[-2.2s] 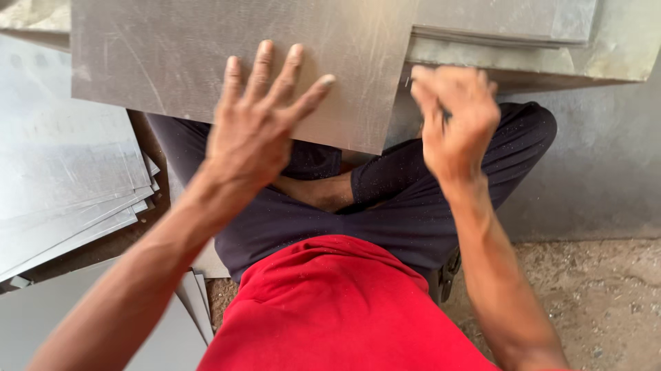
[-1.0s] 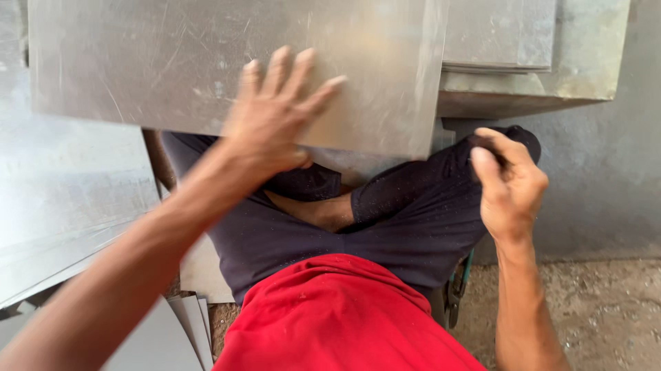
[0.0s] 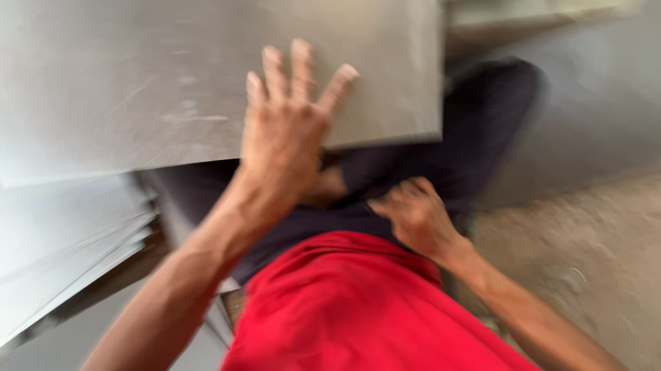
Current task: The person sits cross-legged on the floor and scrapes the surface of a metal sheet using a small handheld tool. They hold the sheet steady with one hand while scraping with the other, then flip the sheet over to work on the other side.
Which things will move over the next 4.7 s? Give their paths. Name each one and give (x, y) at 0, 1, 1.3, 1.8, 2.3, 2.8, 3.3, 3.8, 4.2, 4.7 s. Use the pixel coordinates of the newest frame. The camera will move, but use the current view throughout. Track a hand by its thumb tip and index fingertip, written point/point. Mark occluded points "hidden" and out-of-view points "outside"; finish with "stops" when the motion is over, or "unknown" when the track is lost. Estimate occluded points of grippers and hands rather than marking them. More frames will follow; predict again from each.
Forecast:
scratched metal sheet: (217, 67) (236, 62) (228, 65) (193, 71) (182, 48) (169, 30) (335, 69) stops
small flat metal scraper: hidden hidden (487, 122) (400, 144) (380, 50) (364, 182) (403, 207) (437, 229) stops
left hand: (302, 135)/(351, 76) (315, 128)/(367, 67) (309, 125)/(351, 76) (263, 125)/(316, 73) (284, 114)/(319, 69) (271, 132)/(309, 90) (403, 325)/(444, 260) outside/(451, 289) outside/(400, 253) (433, 287)/(431, 220)
right hand: (389, 194)/(385, 195) (409, 110)/(416, 107) (486, 137)/(478, 125) (387, 133)/(392, 121) (388, 54)/(377, 49) (379, 168)/(377, 166) (494, 309)/(456, 212) (492, 336)/(409, 276) (536, 326)/(412, 297) (417, 269)/(372, 228)

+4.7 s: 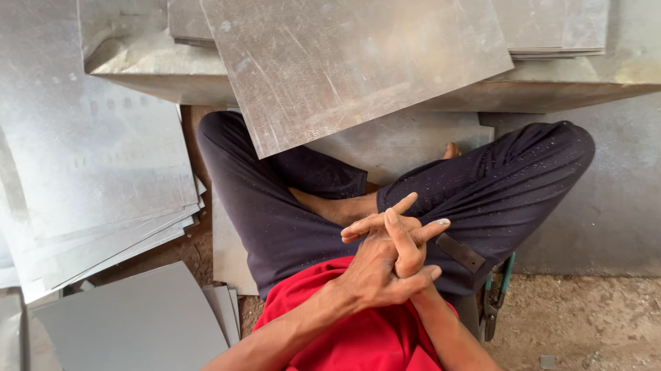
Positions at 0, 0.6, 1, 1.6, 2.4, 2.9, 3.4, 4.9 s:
scratched metal sheet: (351, 52) (351, 52) (351, 52) (351, 52) (273, 24) (276, 18) (318, 14) (287, 21)
small flat metal scraper: (460, 253) (460, 253) (460, 253) (446, 248) (427, 77) (414, 74) (473, 156) (465, 160)
left hand: (435, 283)/(444, 221) (395, 187)/(379, 150) (378, 186)/(385, 157) (381, 120)/(387, 115) (301, 140)/(332, 94) (296, 131)/(345, 88) (333, 116)/(388, 69) (285, 106)/(343, 71)
right hand: (421, 260)/(385, 216) (342, 237)/(366, 183) (330, 219)/(342, 175) (429, 247)/(442, 218) (424, 72)/(424, 62) (407, 63)/(410, 66) (463, 136)/(469, 131) (458, 133)/(464, 123)

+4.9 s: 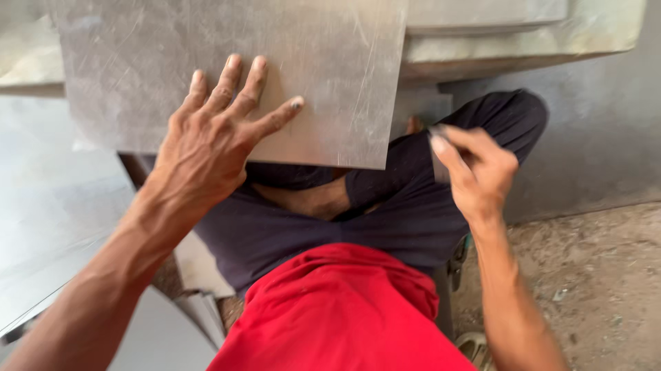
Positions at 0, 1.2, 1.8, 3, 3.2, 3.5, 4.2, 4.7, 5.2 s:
scratched metal sheet: (232, 62) (226, 72) (212, 13) outside stops
metal sheet with pale blotches: (480, 10) (480, 10) (480, 10) (480, 10) outside outside outside outside outside
small flat metal scraper: (439, 153) (393, 87) (402, 184) (307, 245) (345, 246) (436, 211) (520, 158) (527, 188) (513, 72)
left hand: (243, 142)/(307, 95) (277, 132)/(325, 94) (313, 191)/(328, 158) (103, 224)/(84, 209) outside (343, 106)/(348, 28) (272, 136)/(331, 89) (285, 112)/(352, 70) (316, 131)/(387, 85)
right hand: (439, 142)/(444, 131) (404, 85)/(400, 73) (393, 185)/(386, 178) (304, 239)/(300, 231) (357, 228)/(345, 221) (426, 209)/(424, 193) (494, 151)/(490, 134) (520, 178)/(505, 161) (498, 96)/(497, 83)

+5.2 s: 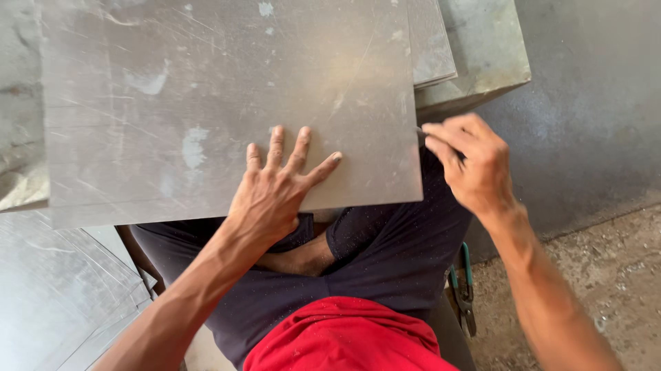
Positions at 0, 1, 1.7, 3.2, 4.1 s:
metal sheet with pale blotches: (232, 98) (231, 124) (227, 132) (210, 120) (204, 153)
small flat metal scraper: (423, 133) (409, 197) (481, 170) (364, 154) (302, 136)
left hand: (286, 198)/(335, 154) (302, 188)/(342, 139) (303, 185)/(346, 138) (282, 195)/(309, 153) (227, 231)/(250, 190)
right hand: (428, 147)/(424, 137) (411, 213)/(413, 213) (480, 153)/(476, 145) (381, 182)/(374, 180) (317, 143)/(310, 143)

